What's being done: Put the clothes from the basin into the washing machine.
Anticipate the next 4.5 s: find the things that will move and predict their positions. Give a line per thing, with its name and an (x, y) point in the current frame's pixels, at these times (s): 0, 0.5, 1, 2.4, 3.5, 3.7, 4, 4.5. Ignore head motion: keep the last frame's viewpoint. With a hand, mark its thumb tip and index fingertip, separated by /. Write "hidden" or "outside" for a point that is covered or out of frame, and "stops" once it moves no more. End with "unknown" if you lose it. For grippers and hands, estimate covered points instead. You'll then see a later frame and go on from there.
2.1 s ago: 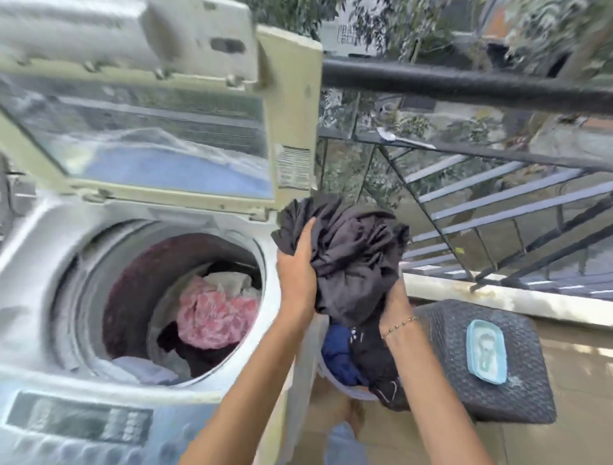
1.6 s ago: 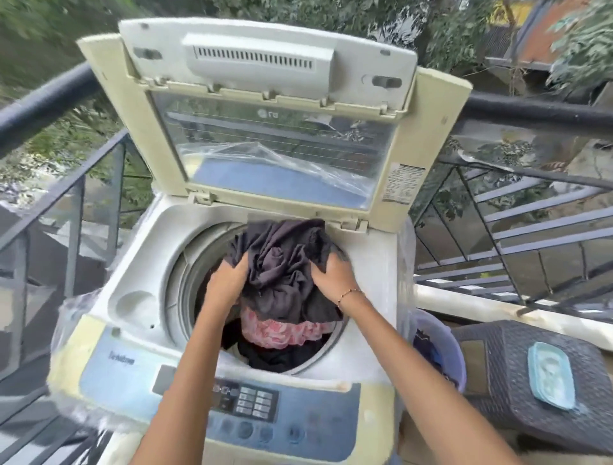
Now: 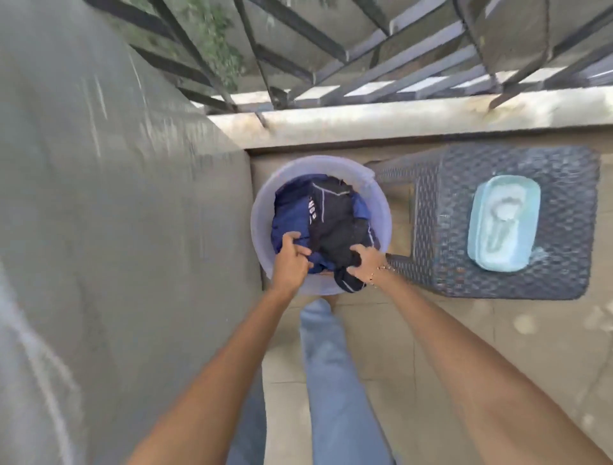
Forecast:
black garment with white stitching: (337, 230) (338, 227) (309, 221) (304, 249) hidden hidden outside outside
left hand: (294, 262)/(297, 240) (296, 258)/(292, 251) (282, 250)/(291, 237) (269, 222)/(285, 231) unknown
right hand: (347, 269)/(353, 250) (347, 274)/(341, 268) (340, 242)/(330, 212) (322, 214)/(314, 212) unknown

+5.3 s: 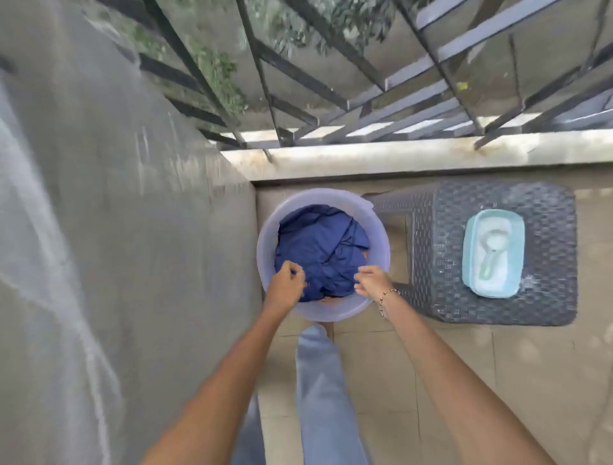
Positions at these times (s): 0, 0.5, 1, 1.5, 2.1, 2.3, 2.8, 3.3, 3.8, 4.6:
blue curtain with eyelets: (322, 251) (322, 251) (318, 249) (318, 266) (310, 267) (310, 270) (310, 284) (326, 250) (307, 262) (314, 280)
left hand: (300, 272)/(303, 277) (291, 285)/(294, 287) (307, 256)/(314, 267) (306, 284)/(299, 275) (291, 235)/(287, 247) (303, 268)/(284, 258) (290, 276)/(286, 275) (302, 246)/(291, 242) (291, 261)/(296, 264) (302, 288)/(292, 285)
right hand: (359, 283)/(363, 284) (332, 278)/(348, 270) (315, 282)/(316, 280) (337, 226)/(353, 229) (324, 269)/(325, 270) (302, 294)/(305, 296) (347, 228)/(335, 236) (337, 255)/(342, 254) (337, 243)/(347, 235) (336, 247)/(322, 254)

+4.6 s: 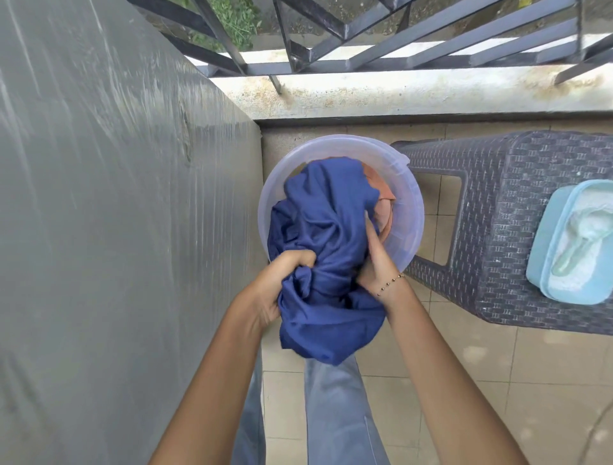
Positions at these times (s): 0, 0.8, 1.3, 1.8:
blue curtain with eyelets: (326, 254) (319, 240) (320, 242) (321, 250)
left hand: (309, 270)/(295, 271) (310, 228)/(314, 228) (312, 275)/(303, 279) (330, 301)/(323, 308)
right hand: (358, 215)/(339, 220) (341, 232)/(334, 249) (346, 197)/(349, 197) (355, 210)/(364, 191)

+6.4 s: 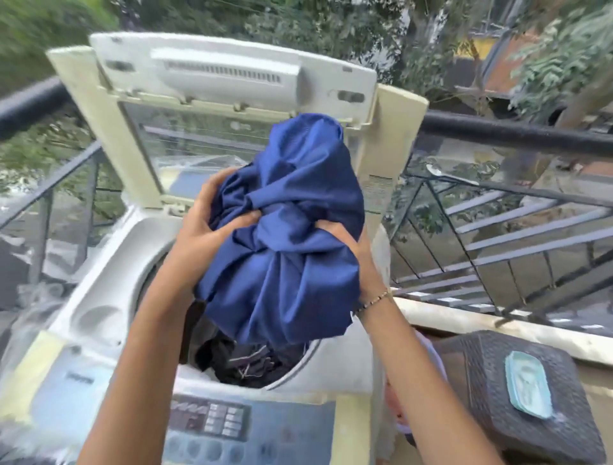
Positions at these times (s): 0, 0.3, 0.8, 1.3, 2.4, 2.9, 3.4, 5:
blue curtain with eyelets: (285, 235) (256, 286) (241, 334) (241, 334) hidden hidden hidden hidden
peach cloth bundle: (393, 403) (393, 403) (393, 403) (393, 403) (392, 365) (400, 357) (405, 365) (399, 358)
left hand: (254, 219)/(247, 178) (223, 277)/(222, 250) (306, 256)/(308, 249) (446, 302)/(449, 301) (394, 369)/(395, 372) (399, 361)/(386, 358) (408, 354)/(405, 366) (387, 346)/(384, 357)
right hand: (323, 228)/(326, 209) (260, 282)/(273, 262) (323, 273)/(316, 270) (451, 321)/(446, 325) (403, 370)/(404, 366) (396, 380)/(395, 380) (412, 368)/(398, 352) (415, 359)/(408, 360)

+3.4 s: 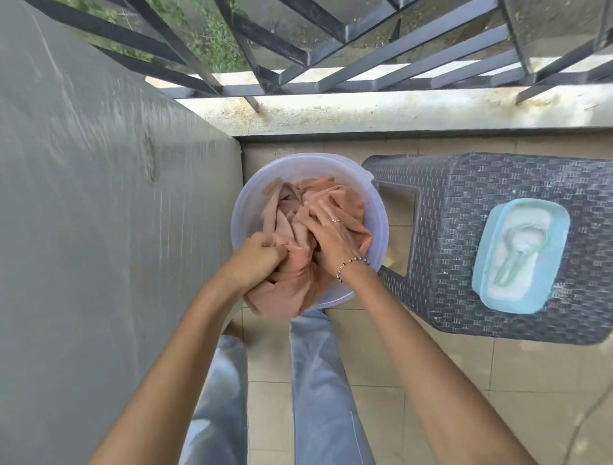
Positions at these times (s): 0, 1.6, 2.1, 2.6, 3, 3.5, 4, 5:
peach cloth bundle: (305, 244) (271, 255) (276, 260) (281, 264) (283, 274) (279, 308) (258, 260) (270, 282)
left hand: (281, 253)/(287, 264) (235, 248)/(246, 255) unknown
right hand: (320, 242)/(298, 220) (288, 266)/(281, 262) unknown

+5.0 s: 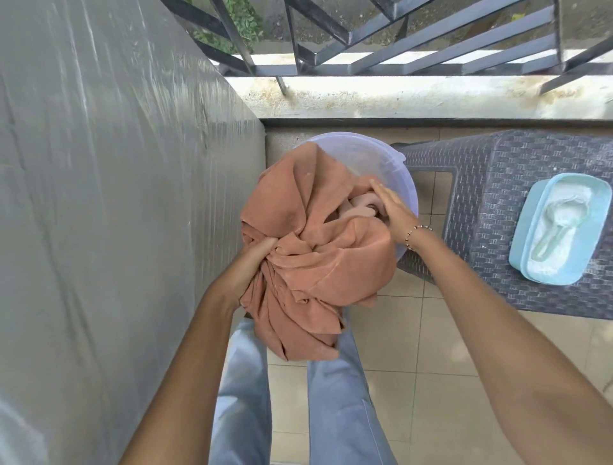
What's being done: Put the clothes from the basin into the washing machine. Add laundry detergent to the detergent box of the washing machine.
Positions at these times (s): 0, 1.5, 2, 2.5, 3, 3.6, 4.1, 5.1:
peach cloth bundle: (314, 251) (368, 194) hidden hidden hidden hidden outside outside
left hand: (288, 241)/(294, 224) (338, 187)/(333, 144) unknown
right hand: (372, 220)/(370, 182) (441, 212)/(399, 189) unknown

